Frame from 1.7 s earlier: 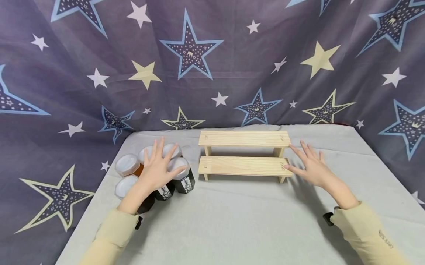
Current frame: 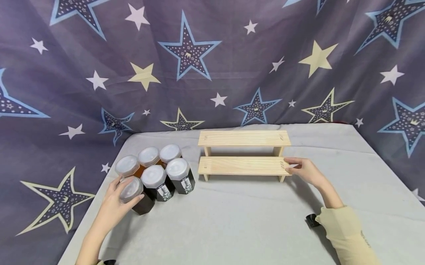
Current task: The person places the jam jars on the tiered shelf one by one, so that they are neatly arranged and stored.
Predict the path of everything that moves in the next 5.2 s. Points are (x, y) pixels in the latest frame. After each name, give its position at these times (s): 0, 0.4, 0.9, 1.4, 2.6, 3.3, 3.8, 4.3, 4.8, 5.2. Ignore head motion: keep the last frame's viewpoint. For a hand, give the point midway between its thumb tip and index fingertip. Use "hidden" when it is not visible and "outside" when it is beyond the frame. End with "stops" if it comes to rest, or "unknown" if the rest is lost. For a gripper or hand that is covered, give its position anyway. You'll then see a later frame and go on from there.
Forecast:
dark jam jar with red label: (137, 196) (137, 196) (137, 196) (132, 192) (120, 171) (155, 153) (186, 149) (212, 142) (236, 135) (250, 131)
left hand: (136, 187) (135, 186) (134, 185) (128, 181) (116, 158) (153, 141) (185, 137) (211, 130) (236, 123) (250, 118)

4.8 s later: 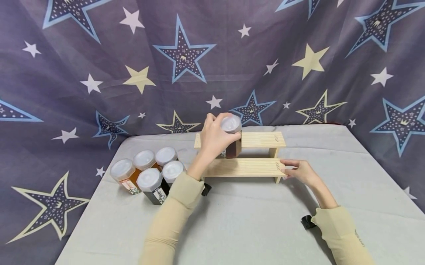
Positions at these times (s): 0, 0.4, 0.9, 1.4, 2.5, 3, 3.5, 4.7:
dark jam jar with red label: (232, 137) (245, 133) (258, 131) (267, 127) stops
left hand: (231, 125) (246, 120) (259, 119) (268, 115) (272, 114) (262, 120) (251, 130) (199, 153)

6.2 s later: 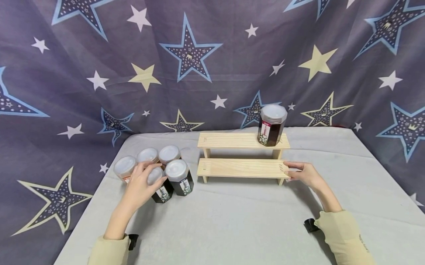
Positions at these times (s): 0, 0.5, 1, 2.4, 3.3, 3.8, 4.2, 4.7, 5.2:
dark jam jar with white label: (159, 185) (158, 185) (158, 184) (154, 186) (145, 175) (144, 165) (149, 158) (164, 149) (184, 146)
left hand: (159, 171) (156, 175) (156, 177) (151, 177) (141, 166) (140, 155) (146, 147) (162, 140) (183, 138)

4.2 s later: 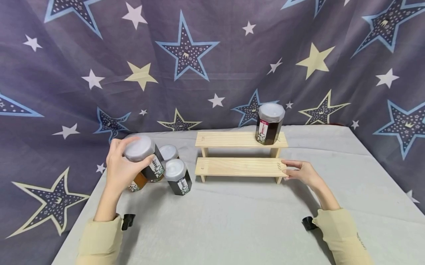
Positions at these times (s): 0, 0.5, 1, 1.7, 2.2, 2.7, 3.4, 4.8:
dark jam jar with white label: (146, 158) (161, 150) (181, 147) (206, 142) (219, 136) (227, 129) (237, 125) (243, 124)
left hand: (143, 147) (159, 140) (180, 138) (205, 133) (219, 127) (227, 119) (237, 116) (236, 117)

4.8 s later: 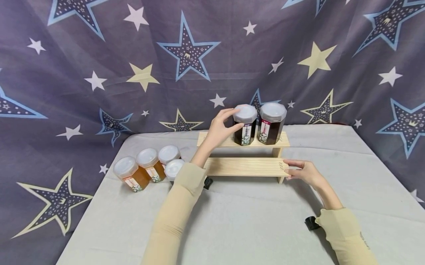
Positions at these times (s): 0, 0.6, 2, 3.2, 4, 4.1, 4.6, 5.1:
left hand: (238, 117) (227, 131) (189, 160) (174, 171) (175, 173) stops

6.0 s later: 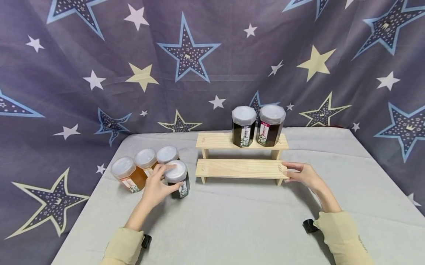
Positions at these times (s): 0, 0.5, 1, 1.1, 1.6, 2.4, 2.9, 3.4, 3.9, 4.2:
dark jam jar with white label: (177, 180) (177, 172) (188, 157) (190, 154) (200, 144) (210, 130) (216, 128) stops
left hand: (175, 174) (174, 166) (184, 152) (186, 149) (196, 137) (207, 123) (212, 120) (214, 119) (208, 116) (202, 122)

